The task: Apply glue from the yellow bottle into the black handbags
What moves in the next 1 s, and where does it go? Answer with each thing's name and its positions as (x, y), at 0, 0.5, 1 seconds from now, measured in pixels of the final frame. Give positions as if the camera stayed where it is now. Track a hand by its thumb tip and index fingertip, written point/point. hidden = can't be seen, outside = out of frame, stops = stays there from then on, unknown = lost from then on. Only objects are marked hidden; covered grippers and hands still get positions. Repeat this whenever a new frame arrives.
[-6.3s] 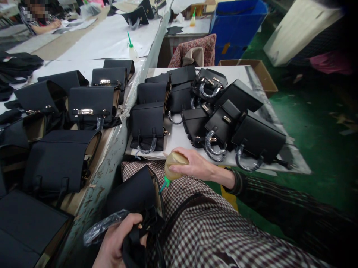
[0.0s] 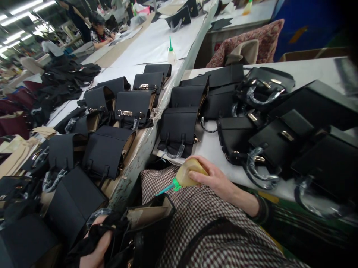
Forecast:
yellow glue bottle with green nozzle: (190, 173) (180, 176) (170, 189)
black handbag with plastic-wrapped handles: (143, 232) (142, 236) (142, 241)
right hand: (189, 172)/(187, 163) (178, 182)/(178, 165) (168, 204)/(167, 175)

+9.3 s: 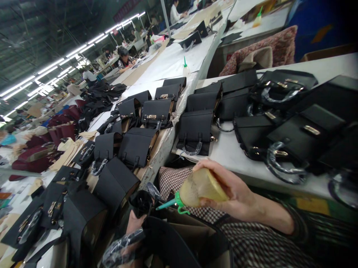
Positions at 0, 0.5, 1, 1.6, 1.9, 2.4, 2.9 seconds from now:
yellow glue bottle with green nozzle: (200, 188) (202, 188) (208, 173) (203, 175) (212, 182) (220, 190) (222, 176)
black handbag with plastic-wrapped handles: hidden (177, 235) (185, 223) (184, 224) (184, 225) (183, 232) hidden
right hand: (199, 201)/(195, 171) (198, 204)/(195, 171) (205, 182)/(202, 160) (198, 187)/(195, 167) (206, 195)/(201, 174) (217, 203)/(209, 182) (216, 177)/(215, 170)

